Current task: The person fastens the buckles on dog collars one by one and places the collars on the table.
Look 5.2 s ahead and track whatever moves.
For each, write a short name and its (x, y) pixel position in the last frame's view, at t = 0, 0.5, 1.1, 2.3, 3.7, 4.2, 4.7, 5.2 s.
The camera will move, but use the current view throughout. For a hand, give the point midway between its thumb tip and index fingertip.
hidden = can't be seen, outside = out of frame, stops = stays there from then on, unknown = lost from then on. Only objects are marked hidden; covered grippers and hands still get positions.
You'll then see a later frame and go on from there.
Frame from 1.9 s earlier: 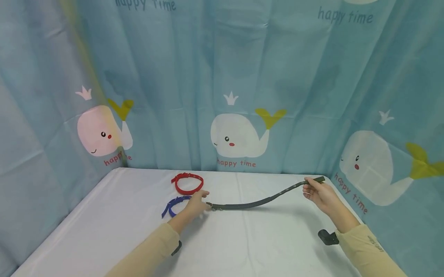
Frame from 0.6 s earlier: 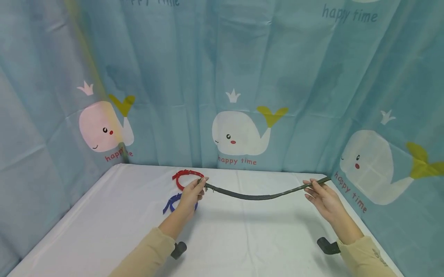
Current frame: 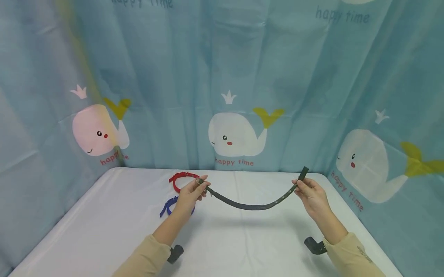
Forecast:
dark green dog collar: (253, 207) (246, 215) (242, 205) (242, 209) (230, 210) (230, 208) (228, 207) (223, 212)
left hand: (203, 183) (210, 179) (220, 188) (226, 197) (221, 191) (222, 191) (220, 191) (226, 197)
right hand: (294, 181) (274, 183) (251, 195) (239, 198) (235, 203) (232, 201) (232, 203) (237, 190)

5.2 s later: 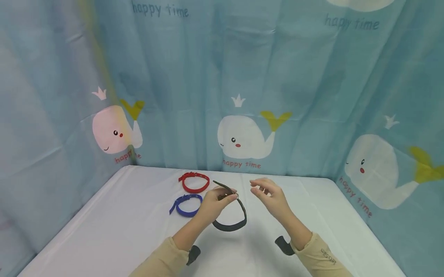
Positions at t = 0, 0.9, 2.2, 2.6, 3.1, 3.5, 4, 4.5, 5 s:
left hand: (233, 195) (238, 207) (232, 205) (234, 205) (230, 204) (227, 204) (228, 205) (225, 205) (222, 205)
right hand: (244, 190) (231, 191) (237, 183) (237, 181) (238, 188) (240, 199) (237, 206) (233, 206) (231, 203)

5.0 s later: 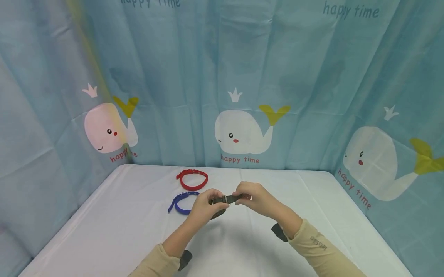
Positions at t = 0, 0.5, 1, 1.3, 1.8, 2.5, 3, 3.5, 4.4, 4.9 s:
dark green dog collar: (226, 202) (224, 203) (220, 205) (219, 204) (219, 208) (218, 215) (220, 210) (221, 207) (218, 206) (217, 207)
left hand: (221, 204) (220, 203) (218, 201) (221, 201) (223, 195) (229, 201) (230, 202) (223, 198) (222, 192) (216, 189)
right hand: (231, 202) (229, 203) (229, 198) (227, 201) (227, 197) (222, 190) (222, 189) (231, 182) (227, 185) (224, 188)

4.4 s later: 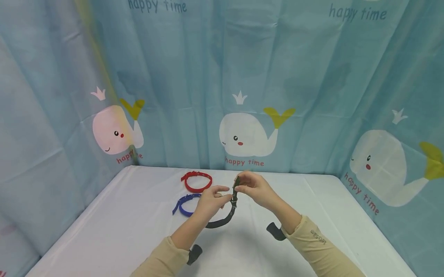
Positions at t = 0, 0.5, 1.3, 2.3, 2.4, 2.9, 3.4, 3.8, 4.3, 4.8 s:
left hand: (226, 195) (220, 191) (224, 197) (222, 197) (222, 197) (223, 197) (221, 196) (218, 196) (218, 197) (213, 192)
right hand: (231, 188) (228, 190) (232, 187) (233, 193) (233, 195) (230, 197) (230, 196) (228, 198) stops

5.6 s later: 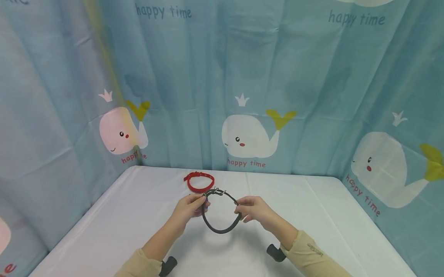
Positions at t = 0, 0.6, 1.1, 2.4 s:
dark green dog collar: (221, 211) (213, 216) (206, 222) hidden
left hand: (201, 200) (190, 213) (183, 219) unknown
right hand: (231, 209) (223, 209) (216, 214) unknown

